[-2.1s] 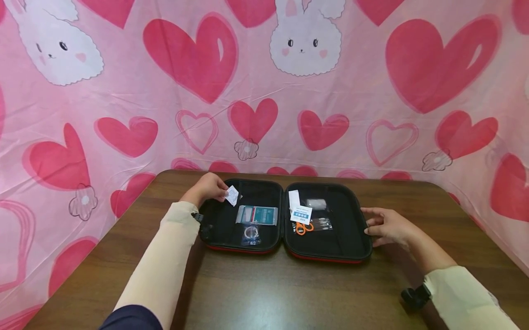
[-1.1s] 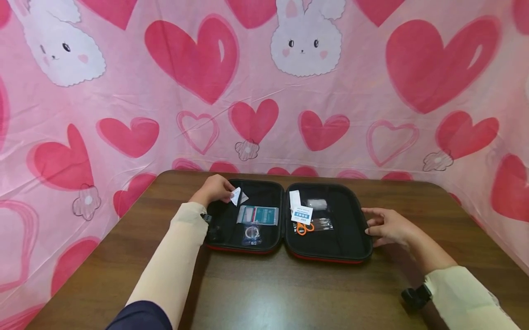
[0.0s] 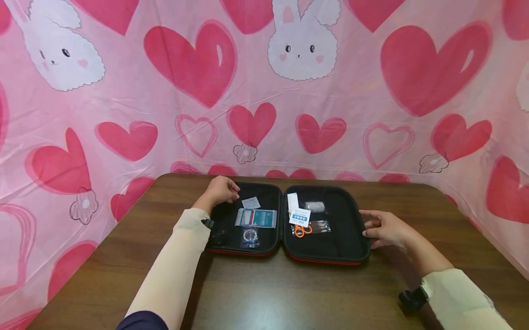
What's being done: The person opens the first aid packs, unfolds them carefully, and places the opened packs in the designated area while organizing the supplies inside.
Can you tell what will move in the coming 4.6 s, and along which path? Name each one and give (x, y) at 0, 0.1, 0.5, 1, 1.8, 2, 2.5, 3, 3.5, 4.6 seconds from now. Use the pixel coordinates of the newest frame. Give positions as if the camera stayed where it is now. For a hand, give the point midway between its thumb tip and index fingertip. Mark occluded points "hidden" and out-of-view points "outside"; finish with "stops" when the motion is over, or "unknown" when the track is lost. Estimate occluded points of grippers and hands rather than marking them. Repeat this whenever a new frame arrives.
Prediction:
blue and white wipe packet: (299, 217) (299, 217) (299, 217) (299, 217) (300, 217) (300, 216) (301, 216) (299, 210) (281, 194) (241, 190)
left hand: (238, 195) (238, 194) (251, 196) (275, 203) (297, 212) (299, 210) (301, 216) (299, 205) (281, 190) (238, 184)

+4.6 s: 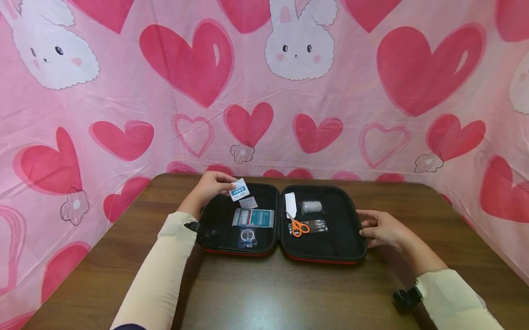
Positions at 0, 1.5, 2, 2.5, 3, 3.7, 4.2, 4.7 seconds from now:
blue and white wipe packet: (238, 190) (228, 202) (235, 201) (244, 200) stops
left hand: (235, 184) (226, 199) (228, 200) (236, 198) (238, 197) (247, 191) (271, 196) (294, 213)

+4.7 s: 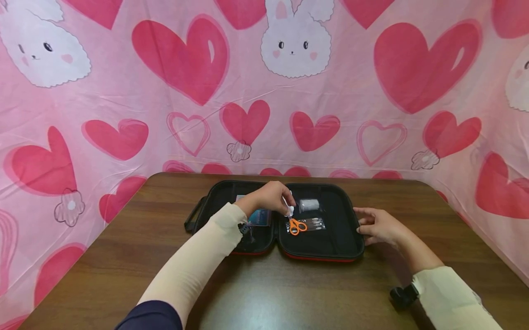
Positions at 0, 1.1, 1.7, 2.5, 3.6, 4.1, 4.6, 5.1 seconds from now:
orange-handled scissors: (295, 225) (295, 227) (297, 207) (272, 191) (232, 196) (220, 201) (220, 203) (224, 205)
left hand: (291, 212) (295, 229) (295, 213) (272, 201) (233, 197) (218, 202) (221, 203) (224, 204)

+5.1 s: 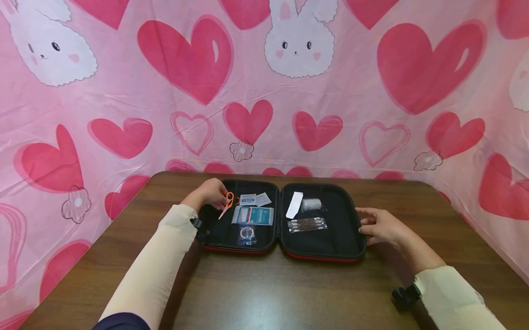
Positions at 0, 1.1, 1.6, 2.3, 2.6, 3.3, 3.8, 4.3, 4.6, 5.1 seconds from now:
orange-handled scissors: (227, 204) (247, 212) stops
white wrapped adhesive bandage strip: (294, 205) (294, 205) (294, 205) (294, 205) (294, 205) (294, 205) (297, 207) (292, 205) (292, 201) (279, 194)
left hand: (227, 203) (240, 207) (233, 203) (248, 193) (263, 192) (293, 202) (302, 209) (295, 205) (289, 200) (274, 194)

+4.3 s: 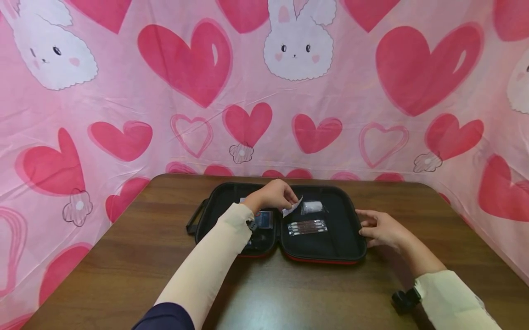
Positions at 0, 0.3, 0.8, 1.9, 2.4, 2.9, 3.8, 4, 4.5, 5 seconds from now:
white wrapped adhesive bandage strip: (292, 207) (291, 203) (279, 196) (233, 194) (221, 199) (223, 202) (229, 208) (234, 207) (244, 206) (244, 207)
left hand: (295, 207) (288, 202) (274, 196) (227, 193) (215, 199) (217, 203) (224, 209) (228, 209) stops

